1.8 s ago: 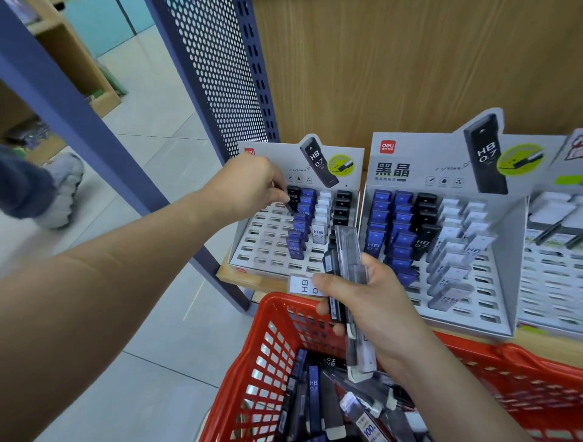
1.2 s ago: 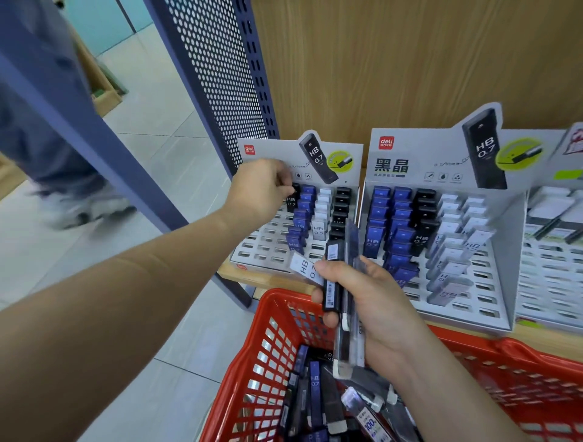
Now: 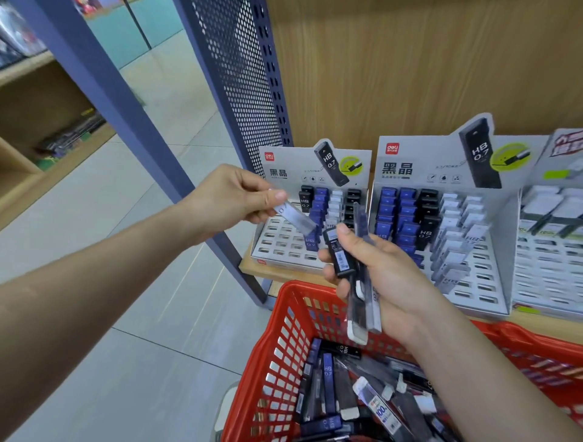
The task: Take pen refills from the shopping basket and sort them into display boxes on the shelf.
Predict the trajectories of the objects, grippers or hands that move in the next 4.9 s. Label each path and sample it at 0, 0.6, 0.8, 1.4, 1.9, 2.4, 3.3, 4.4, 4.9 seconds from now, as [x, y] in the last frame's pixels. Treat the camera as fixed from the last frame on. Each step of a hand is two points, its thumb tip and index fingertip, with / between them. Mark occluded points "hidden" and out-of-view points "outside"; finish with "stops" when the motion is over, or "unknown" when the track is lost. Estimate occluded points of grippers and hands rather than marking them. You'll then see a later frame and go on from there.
white HB refill case: [294, 216] [293, 206] [289, 203] [281, 193] [303, 195] [326, 231] hidden [332, 232] [332, 232]
black HB refill case: [339, 252] [348, 254] [350, 254] [342, 258] [355, 259] [361, 265] [359, 262] [295, 208] [301, 207]
bunch of refill cases: [363, 276] [365, 275] [366, 275] [364, 289] [371, 291] [375, 292] [388, 291] [366, 297] [370, 287]
left hand: [286, 196]/[285, 203] [285, 193]/[289, 196] [274, 188]/[278, 192] [272, 176]/[283, 172] [289, 173]/[302, 173] [323, 215]/[333, 210] [362, 232]/[356, 227] [285, 193]/[288, 197] [289, 198]/[295, 199]
right hand: [331, 228]/[326, 236] [328, 253]/[326, 240] [330, 255]/[326, 242] [329, 274]/[329, 249] [342, 274]/[338, 260] [346, 275]/[340, 256] [344, 269]/[339, 249] [342, 265]/[335, 272] [353, 251]/[330, 258]

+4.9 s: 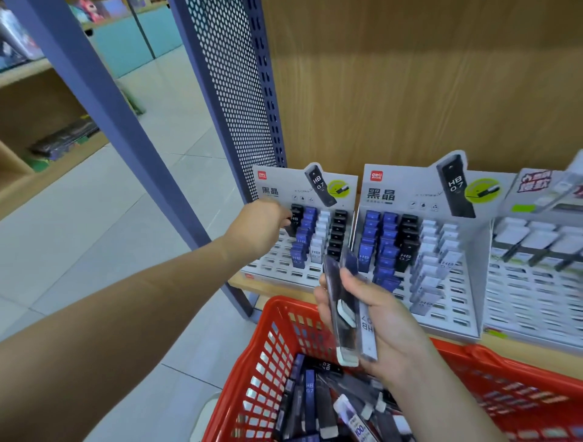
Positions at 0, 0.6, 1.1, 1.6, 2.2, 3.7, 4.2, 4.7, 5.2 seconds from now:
bunch of refill cases: [349, 308] [368, 271] [480, 269] outside outside hidden hidden hidden hidden
wide clear 100-lead refill case: [339, 314] [348, 272] [398, 246] [485, 329] [405, 306] outside outside outside outside
wide clear 100-lead refill case: hidden [373, 254] [484, 253] outside outside outside outside outside outside
white HB refill case: [366, 325] [378, 294] [471, 312] outside outside outside outside outside outside
left hand: [279, 216]/[285, 217] [310, 201]/[309, 214] [374, 267]/[390, 263] [407, 266]/[450, 207] [377, 278]/[390, 261] outside outside outside outside
right hand: [334, 273]/[313, 278] [355, 237]/[347, 223] [442, 235]/[442, 224] [531, 358]/[506, 328] outside outside outside outside outside

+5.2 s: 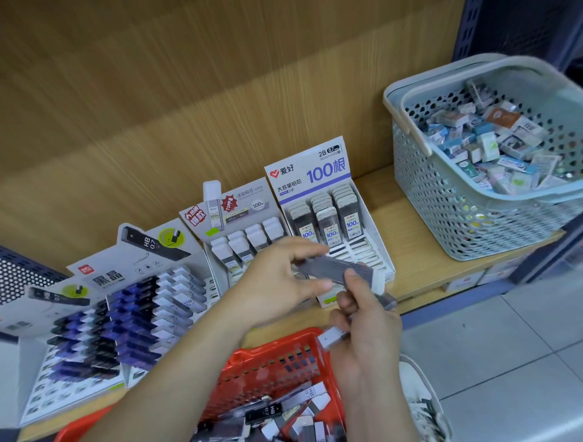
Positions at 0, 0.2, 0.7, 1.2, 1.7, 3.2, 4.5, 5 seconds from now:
wide clear 100-lead refill case: [333, 271] [340, 256] [319, 271] [307, 234] [306, 231] [311, 233] stops
white HB refill case: [351, 324] [346, 317] [357, 296] [354, 311] [352, 310] [271, 287] [172, 307] [187, 305]
left hand: [332, 281]/[332, 251] [321, 272]/[333, 271] [321, 244]/[333, 231] [302, 220]/[304, 215] [300, 214]/[300, 206] [242, 278]/[245, 281] [153, 304]/[160, 289] [169, 298]/[180, 289]
right hand: [341, 270]/[355, 272] [328, 264]/[335, 250] [321, 272]/[327, 259] [348, 299]/[364, 280] [348, 289]/[362, 275] [296, 278]/[295, 290] [226, 365]/[213, 334] [230, 362]/[213, 335]

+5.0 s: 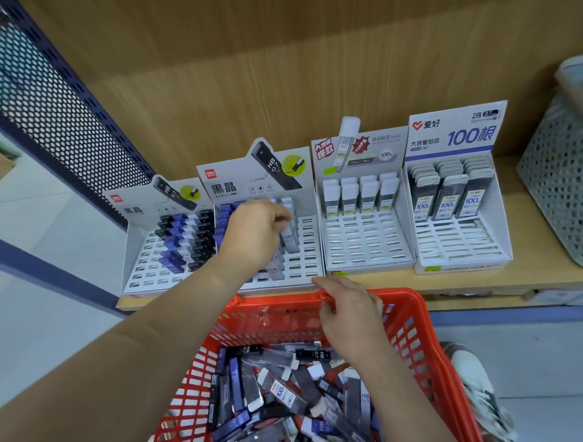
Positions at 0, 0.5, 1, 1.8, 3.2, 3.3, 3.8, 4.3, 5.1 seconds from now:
bunch of long clear refill cases: hidden hidden [354, 410] [335, 416] [294, 391] [295, 392] [304, 351] [322, 328] [312, 300]
white HB refill case: hidden hidden hidden hidden [239, 340] [239, 342] [254, 359] [258, 313] [290, 261]
white HB refill case: hidden hidden hidden hidden [222, 356] [217, 356] [222, 346] [193, 312] [254, 276]
left hand: [279, 220]/[288, 217] [267, 370]/[274, 370] outside/[277, 416] [254, 386]/[238, 407] [248, 335]/[258, 358] [247, 334]/[257, 355] [255, 324]/[272, 345] [239, 309]/[230, 301] [240, 272]/[266, 265]
right hand: [324, 295]/[309, 267] [343, 334]/[331, 336] [324, 438]/[343, 378] [299, 394]/[309, 393] [245, 383]/[254, 359] [247, 371]/[257, 359] [263, 335]/[274, 323] [280, 307]/[295, 300] [276, 284]/[279, 281]

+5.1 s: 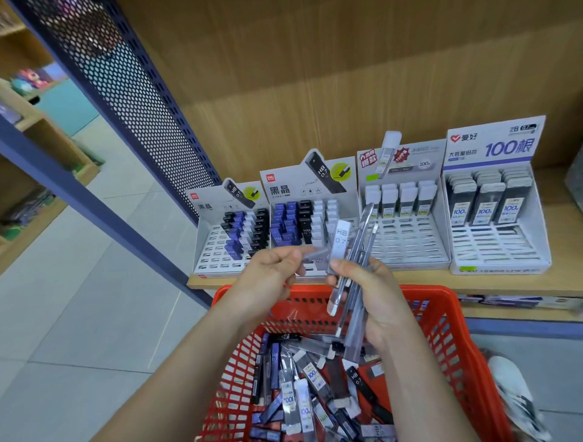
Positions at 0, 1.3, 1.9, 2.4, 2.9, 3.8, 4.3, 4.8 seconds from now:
bunch of long clear refill cases: [356, 278] [313, 269] [284, 284] [288, 286] [283, 288] [283, 307] [293, 291] [293, 268]
white HB refill case: [339, 246] [291, 256] [266, 273] [270, 275] [264, 274] [243, 257] stops
white HB refill case: [310, 255] [231, 226] [241, 249] [243, 250] [244, 249] [246, 248] hidden hidden
left hand: [299, 252]/[319, 248] [217, 218]/[226, 214] [237, 241]/[245, 241] [234, 243]/[245, 242] [256, 254]/[259, 253] [235, 247]/[241, 242] [246, 248]/[249, 252] [269, 298]/[277, 295]
right hand: [327, 264]/[329, 261] [286, 267]/[294, 265] [257, 288]/[264, 281] [261, 290]/[267, 280] [255, 287]/[262, 279] [260, 294]/[263, 285] [275, 261]/[278, 273] [286, 234]/[287, 242]

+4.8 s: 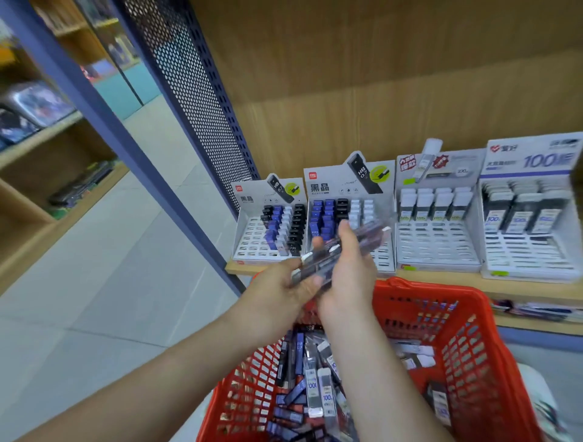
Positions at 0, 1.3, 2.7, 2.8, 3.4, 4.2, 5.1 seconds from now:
bunch of long clear refill cases: [342, 252] [340, 269] [357, 223] [382, 214] [430, 243] [421, 247] [420, 249]
white HB refill case: hidden [318, 287] [286, 204] [308, 205] [364, 226] hidden hidden
wide clear 100-lead refill case: hidden hidden [350, 224] [374, 214] [421, 234] [404, 236] [366, 219]
left hand: [321, 276]/[327, 275] [314, 229]/[318, 229] [275, 186]/[283, 182] [296, 191]/[304, 185] [363, 215]/[368, 208] [405, 228]/[395, 231] [350, 216]/[360, 198]
right hand: [335, 223]/[335, 230] [307, 258]/[303, 260] [336, 190]/[328, 200] [363, 177]/[355, 187] [429, 199]/[408, 208] [419, 209]/[398, 207] [392, 225]/[397, 219]

